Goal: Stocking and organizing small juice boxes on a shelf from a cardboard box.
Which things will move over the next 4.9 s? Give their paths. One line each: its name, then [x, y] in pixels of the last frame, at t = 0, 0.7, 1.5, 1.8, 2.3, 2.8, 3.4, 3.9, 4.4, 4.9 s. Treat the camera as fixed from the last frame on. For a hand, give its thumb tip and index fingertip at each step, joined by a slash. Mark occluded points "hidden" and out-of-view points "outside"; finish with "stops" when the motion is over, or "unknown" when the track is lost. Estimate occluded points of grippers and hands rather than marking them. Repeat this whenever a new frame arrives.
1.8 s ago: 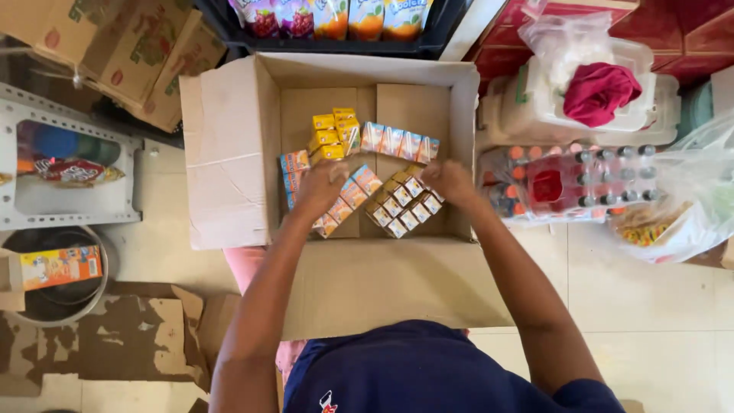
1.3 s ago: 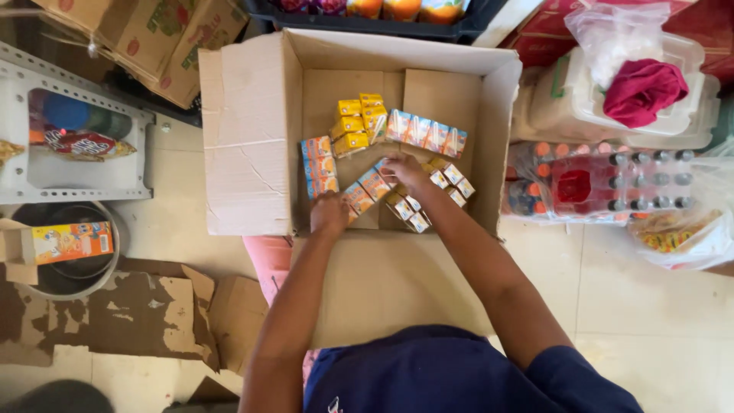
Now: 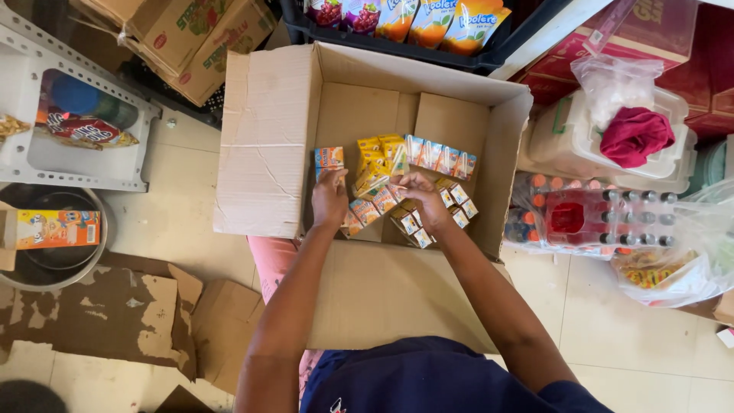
yellow Chuckie drink cartons: [370, 176] [369, 183] [374, 178] [375, 178] [375, 191] [362, 193] [361, 188] [374, 165] [438, 144] [469, 162]
left hand: [342, 185]/[345, 170] [378, 203]/[352, 172] [373, 204]/[365, 173] [374, 205]/[368, 175] [374, 208]/[364, 187] [352, 184]/[360, 195] [342, 181]/[359, 189] [353, 152]/[374, 169] [433, 174]/[427, 129] [460, 202]/[445, 142]
right hand: [401, 192]/[400, 186] [429, 178]/[411, 172] [443, 132]/[421, 134] [446, 132]/[422, 135] [426, 137]/[422, 139] [438, 169]/[450, 157] [374, 203]/[379, 177] [433, 149]/[423, 137] [450, 177]/[509, 115] [504, 192]/[516, 153]

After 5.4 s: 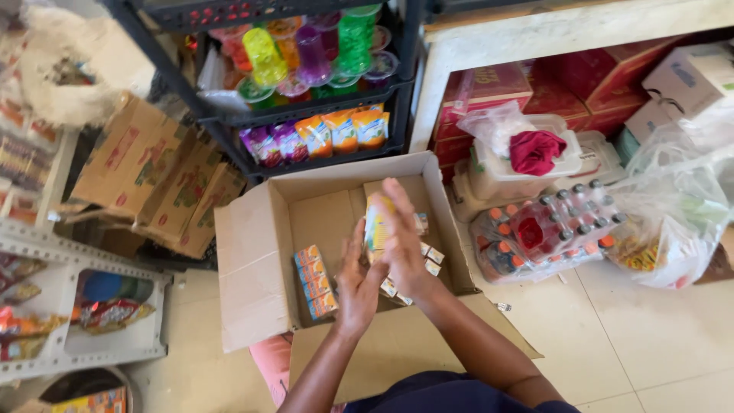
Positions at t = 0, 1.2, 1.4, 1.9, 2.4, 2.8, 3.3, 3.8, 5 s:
yellow Chuckie drink cartons: [377, 227] [363, 255] [362, 258] [352, 244] [339, 233] [344, 232] [350, 154] outside outside
left hand: [385, 255]/[361, 221] [334, 262]/[347, 233] [358, 274]/[344, 239] [329, 240]/[353, 229] [316, 232]/[339, 227] [314, 236]/[336, 216] [341, 172]/[325, 143] outside outside
right hand: [392, 240]/[377, 200] [377, 226]/[348, 219] [381, 225]/[342, 195] [356, 289]/[354, 245] [386, 248]/[383, 255] [358, 252]/[359, 222] [366, 176]/[372, 141] outside outside

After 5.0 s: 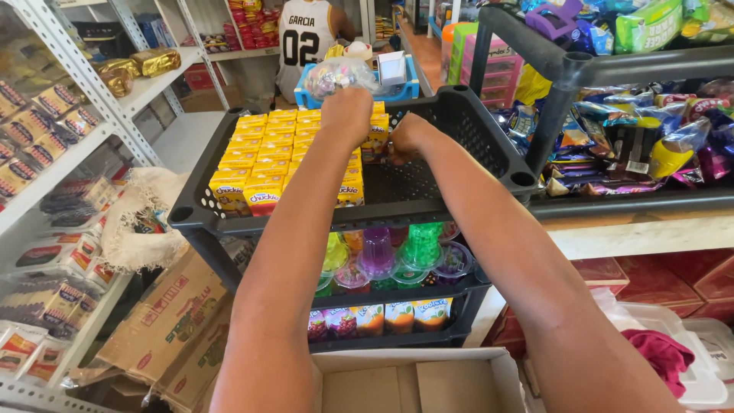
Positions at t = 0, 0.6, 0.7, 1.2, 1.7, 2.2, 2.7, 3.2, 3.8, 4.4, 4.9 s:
left hand: [358, 113]/[361, 111] [366, 125]/[367, 123] [370, 126]/[370, 120] [344, 132]/[351, 97] outside/[354, 399] outside outside outside outside outside outside
right hand: [389, 145]/[388, 150] [386, 150]/[381, 153] [392, 162]/[382, 156] [409, 131]/[398, 117] [474, 343]/[476, 338] outside outside outside outside outside outside

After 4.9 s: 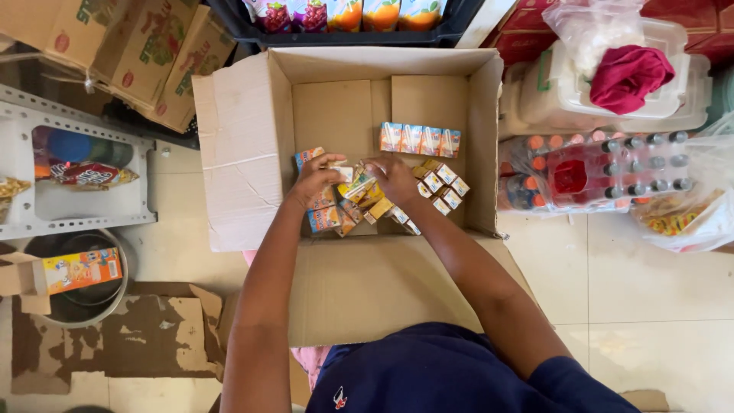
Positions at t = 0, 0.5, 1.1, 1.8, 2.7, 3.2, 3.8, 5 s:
yellow Chuckie drink cartons: [339, 176] [323, 172] [304, 143] [378, 194] [365, 165] [349, 198] [302, 183] [371, 67]
left hand: [342, 179]/[344, 159] [322, 158]/[325, 160] [273, 125]/[311, 129] [392, 232]/[385, 184] [355, 251]/[293, 162] [364, 255]/[363, 242] [308, 186]/[306, 138] [354, 43]/outside
right hand: [371, 168]/[366, 160] [350, 176]/[350, 170] [389, 151]/[395, 129] [404, 112]/[364, 64] [358, 210]/[380, 149] [358, 217]/[377, 174] [336, 295]/[320, 188] [397, 90]/[395, 46]

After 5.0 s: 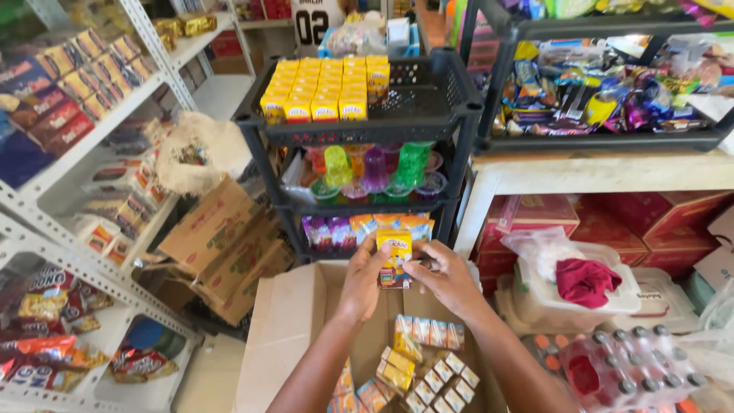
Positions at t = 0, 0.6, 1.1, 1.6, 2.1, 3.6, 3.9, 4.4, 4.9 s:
yellow Chuckie drink cartons: [393, 257] [407, 76] [391, 91] [388, 90] [387, 93] hidden hidden hidden hidden
yellow Chuckie drink cartons: [397, 367] hidden hidden hidden hidden [403, 356] [398, 358] [409, 345] [414, 338]
left hand: [385, 245]/[390, 229] [398, 78]/[404, 48] [387, 86]/[388, 68] [376, 77]/[382, 75] [378, 79]/[380, 70] [365, 394]/[366, 388] [377, 383]/[376, 372] [424, 351]/[409, 331] [417, 343]/[413, 326]
right hand: [407, 267]/[406, 249] [414, 88]/[424, 70] [396, 99]/[400, 90] [395, 107]/[394, 104] [393, 101]/[392, 106] [416, 355]/[412, 353] [407, 368]/[414, 354] [414, 379]/[414, 355] [429, 352]/[435, 336]

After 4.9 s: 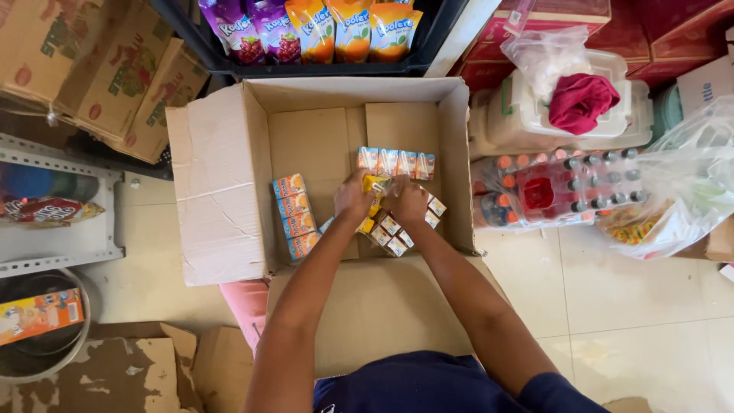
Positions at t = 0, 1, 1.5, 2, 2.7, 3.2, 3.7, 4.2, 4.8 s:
yellow Chuckie drink cartons: [374, 195] [371, 210] [371, 207] [373, 215] [395, 281] [382, 273] [387, 239] [380, 250] [370, 237]
left hand: [375, 190]/[370, 172] [364, 206]/[381, 194] [361, 222]/[381, 216] [345, 242]/[370, 234] [382, 303]/[372, 263] [362, 304]/[373, 308] [374, 289]/[311, 224] [374, 269]/[350, 237] [360, 245]/[343, 212]
right hand: [387, 198]/[395, 180] [406, 175]/[410, 172] [406, 176]/[411, 168] [426, 203]/[431, 140] [400, 319]/[392, 248] [453, 288]/[416, 194] [417, 236]/[422, 186] [417, 255]/[427, 208] [368, 330]/[356, 308]

